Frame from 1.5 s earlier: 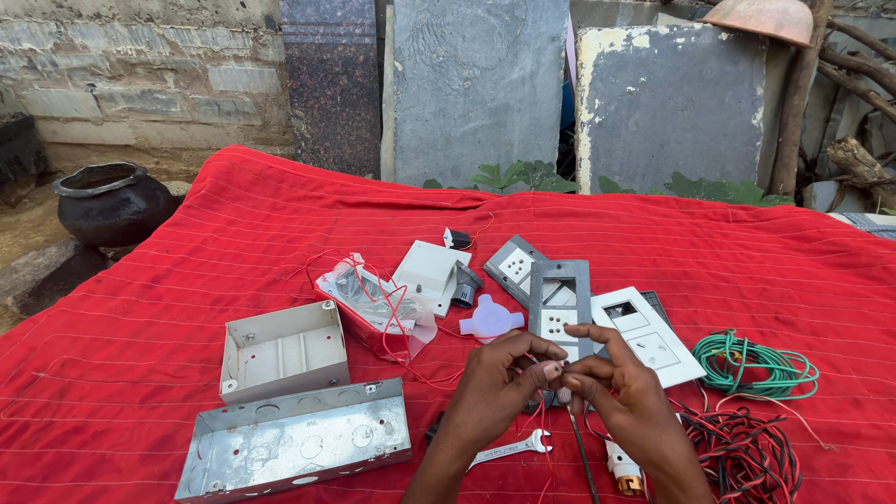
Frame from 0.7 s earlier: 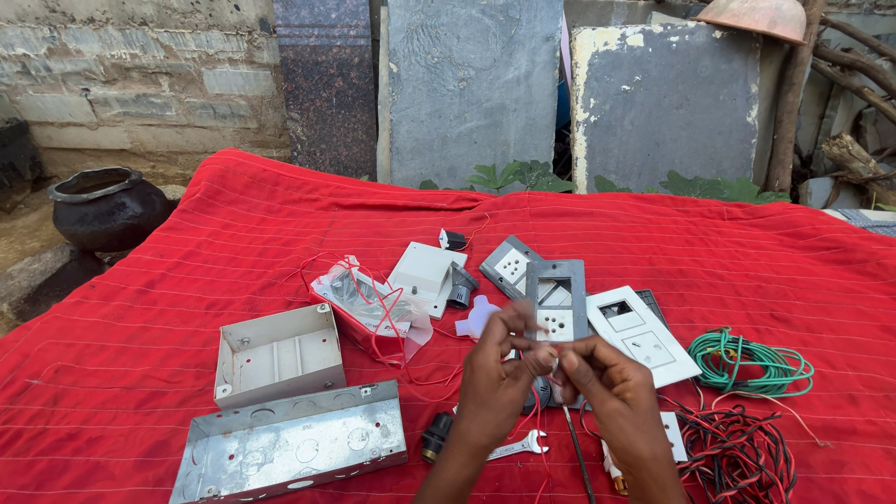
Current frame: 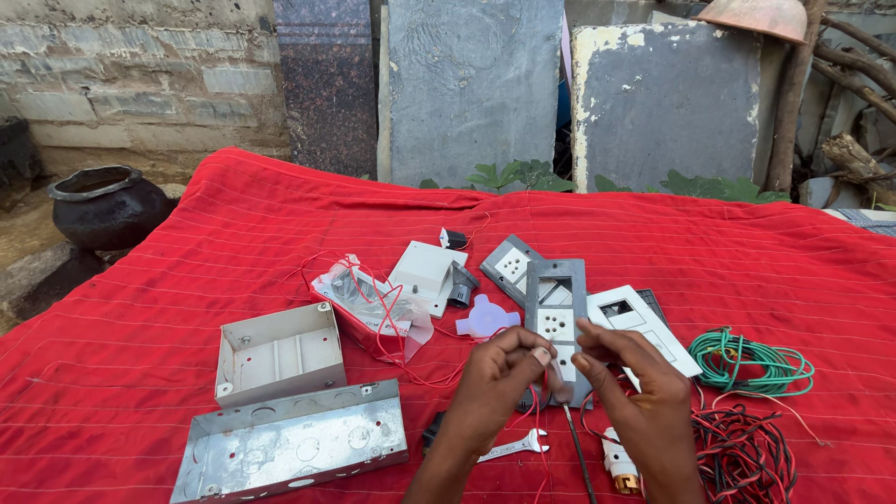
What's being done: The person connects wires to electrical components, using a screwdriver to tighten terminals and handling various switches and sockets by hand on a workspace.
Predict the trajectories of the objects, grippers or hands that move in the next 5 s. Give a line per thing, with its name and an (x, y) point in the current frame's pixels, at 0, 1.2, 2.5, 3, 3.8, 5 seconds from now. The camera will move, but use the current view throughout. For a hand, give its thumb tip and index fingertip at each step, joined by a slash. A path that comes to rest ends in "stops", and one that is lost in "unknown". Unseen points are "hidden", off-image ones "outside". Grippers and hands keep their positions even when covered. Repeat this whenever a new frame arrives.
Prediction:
thin red wire: (538, 396) (537, 389) (535, 390) (549, 365) (536, 392) (546, 336)
left hand: (545, 351)/(554, 356) (538, 367)/(541, 366) (542, 366)/(541, 366) (551, 361)/(545, 355) (551, 363)/(548, 361) (564, 365)/(557, 356)
right hand: (581, 362)/(583, 325) (563, 377)/(557, 349) (557, 372)/(551, 347) (566, 359)/(559, 373) (570, 363)/(566, 344) (573, 365)/(585, 330)

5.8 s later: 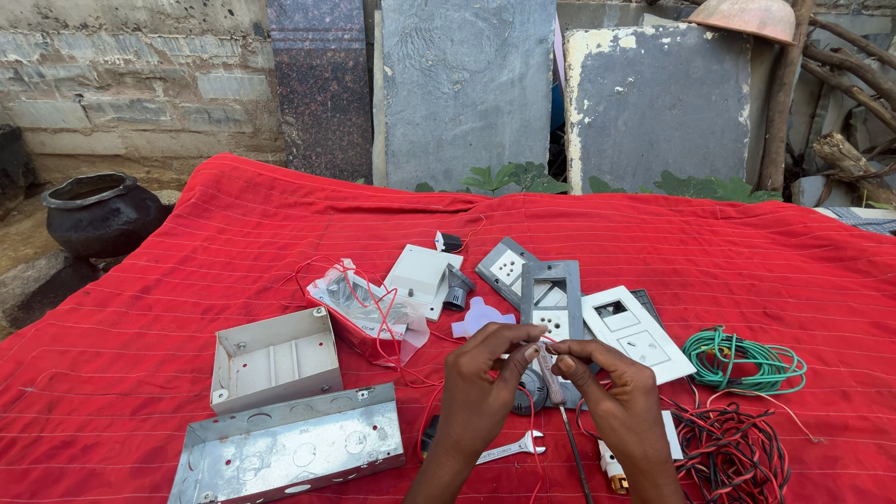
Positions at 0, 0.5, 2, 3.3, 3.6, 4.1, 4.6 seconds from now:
left hand: (536, 350)/(539, 330) (539, 360)/(535, 352) (542, 369)/(547, 359) (547, 371)/(548, 359) (547, 384)/(546, 369) (519, 353)/(532, 341) (535, 365)/(536, 365)
right hand: (560, 363)/(552, 345) (554, 367)/(544, 367) (560, 374)/(551, 370) (564, 375)/(556, 370) (563, 380)/(552, 378) (565, 385)/(556, 394) (553, 383)/(552, 374)

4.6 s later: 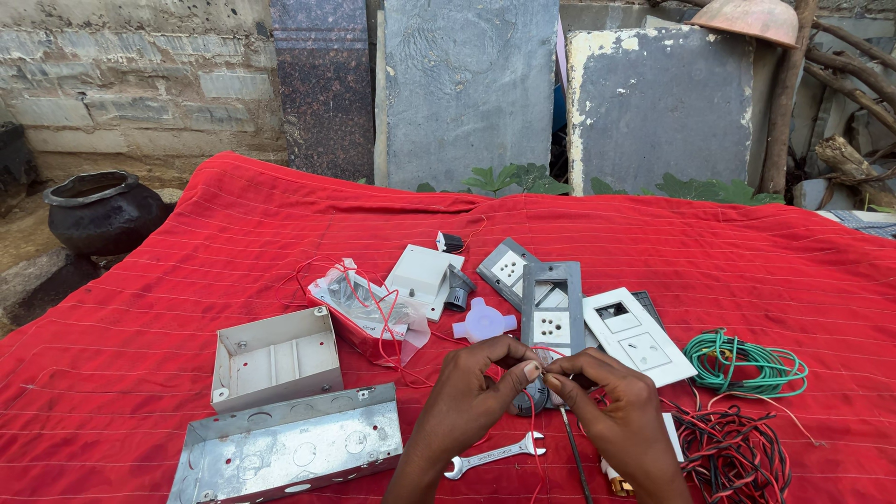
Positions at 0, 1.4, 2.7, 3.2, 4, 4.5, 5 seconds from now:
left hand: (535, 365)/(536, 365) (522, 349)/(531, 332) (532, 349)/(526, 341) (528, 356)/(533, 349) (540, 355)/(548, 351) (545, 367)/(539, 358) (486, 442)/(467, 419)
right hand: (553, 383)/(552, 374) (561, 360)/(555, 350) (545, 372)/(548, 343) (555, 369)/(559, 353) (571, 370)/(561, 358) (567, 376)/(558, 368) (552, 373)/(548, 365)

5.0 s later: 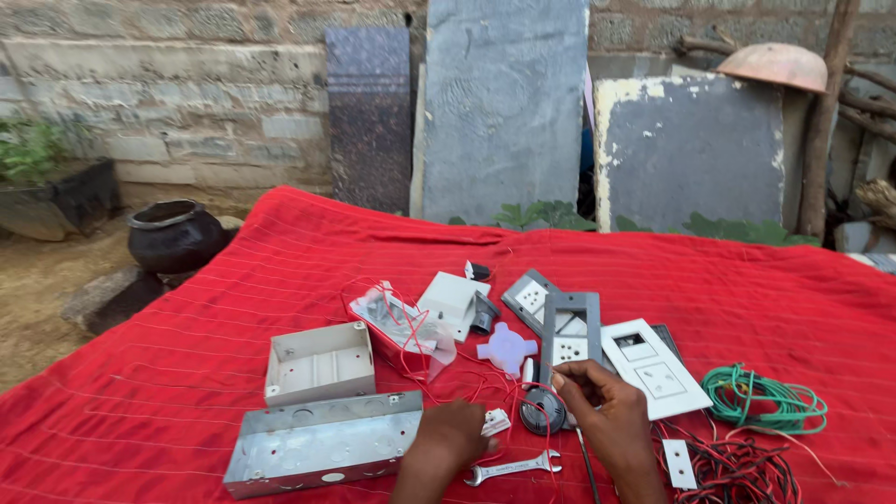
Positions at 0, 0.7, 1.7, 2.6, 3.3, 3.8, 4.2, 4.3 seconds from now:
thin red wire: (543, 398) (536, 385) (526, 394) (506, 423) (503, 422) (535, 406) (533, 398) (533, 398)
black bulb holder body with brass terminals: hidden (486, 408) (482, 387) (527, 373) (509, 387) (531, 369) (537, 365) (544, 367)
black bulb holder cap: hidden (476, 382) (467, 364) (512, 356) (496, 382) (504, 362) (491, 359) (488, 372)
left hand: (493, 445)/(476, 421) (488, 412)/(487, 358) (462, 383)/(477, 328) (518, 373)/(514, 336) (482, 349)/(481, 360) (512, 361)/(506, 348) (482, 337)/(490, 355) (478, 339)/(495, 350)
right hand: (558, 379)/(555, 373) (561, 385)/(553, 367) (546, 414)/(533, 389) (551, 373)/(522, 386) (507, 401)/(500, 379) (537, 383)/(533, 357) (545, 381)/(544, 350) (551, 384)/(545, 354)

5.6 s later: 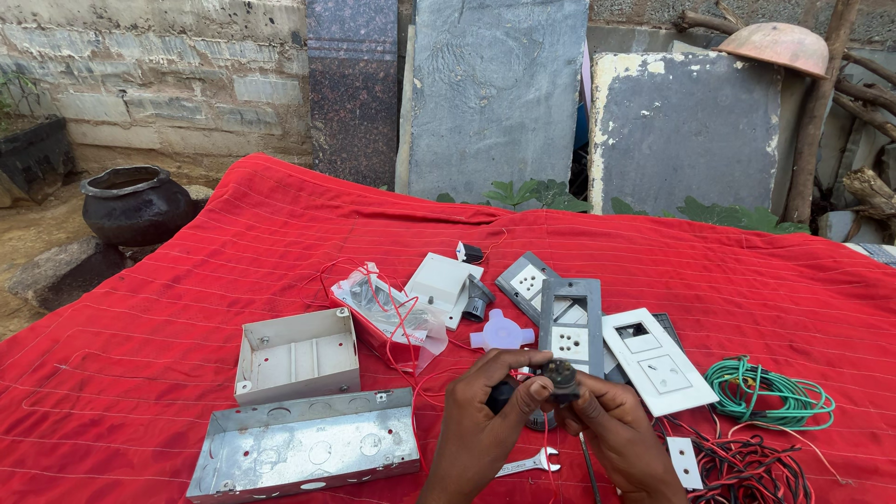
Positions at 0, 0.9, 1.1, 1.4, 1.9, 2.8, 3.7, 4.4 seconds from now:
thin red wire: (546, 427) (546, 426) (547, 426) (538, 403) (544, 419) (544, 406) stops
black bulb holder body with brass terminals: (557, 379) (547, 388) (549, 389) (563, 385) (527, 374) (517, 381) (516, 379) (510, 378)
left hand: (553, 387)/(544, 357) (528, 383)/(521, 384) (528, 382)/(528, 393) (497, 360)/(506, 391) (550, 401)/(536, 354) (546, 384)/(538, 378) (543, 383)/(535, 374) (540, 378)/(534, 378)
right hand: (578, 388)/(543, 382) (565, 396)/(545, 377) (573, 395)/(542, 388) (581, 391)/(549, 391) (565, 389)/(543, 377) (570, 390)/(556, 375) (561, 389)/(558, 376) (557, 387)/(562, 373)

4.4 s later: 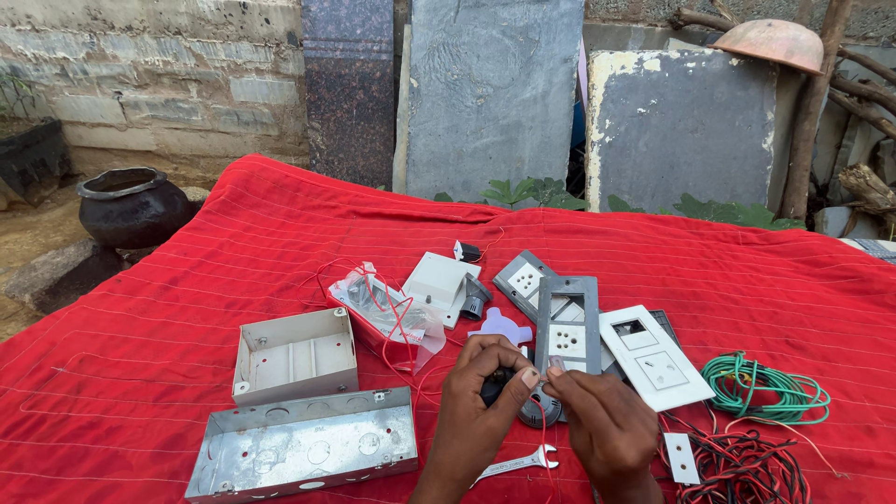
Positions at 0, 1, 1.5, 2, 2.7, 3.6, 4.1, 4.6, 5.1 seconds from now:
thin red wire: (542, 406) (548, 398) (544, 414) (557, 385) (545, 426) (544, 426) (544, 418) (544, 408) (542, 405)
black bulb holder body with brass terminals: (505, 375) (524, 361) (531, 374) (540, 375) (545, 375) (544, 371) (527, 375) (516, 381) (501, 373)
black bulb holder cap: (491, 392) (494, 393) (499, 401) (507, 408) (511, 407) (504, 400) (494, 398) (496, 396) (485, 391)
left hand: (535, 375)/(529, 374) (539, 386)/(524, 334) (551, 389)/(536, 335) (554, 402)/(541, 342) (558, 400)/(543, 341) (563, 400)/(544, 339) (550, 399)/(541, 350) (537, 371)/(545, 374) (529, 368)/(532, 369)
right hand: (553, 383)/(557, 369) (578, 386)/(564, 368) (573, 400)/(568, 372) (568, 392)/(564, 373) (567, 385)/(569, 367) (571, 376)/(573, 362) (572, 382)/(571, 368) (566, 381)/(571, 364) (544, 391)/(549, 374)

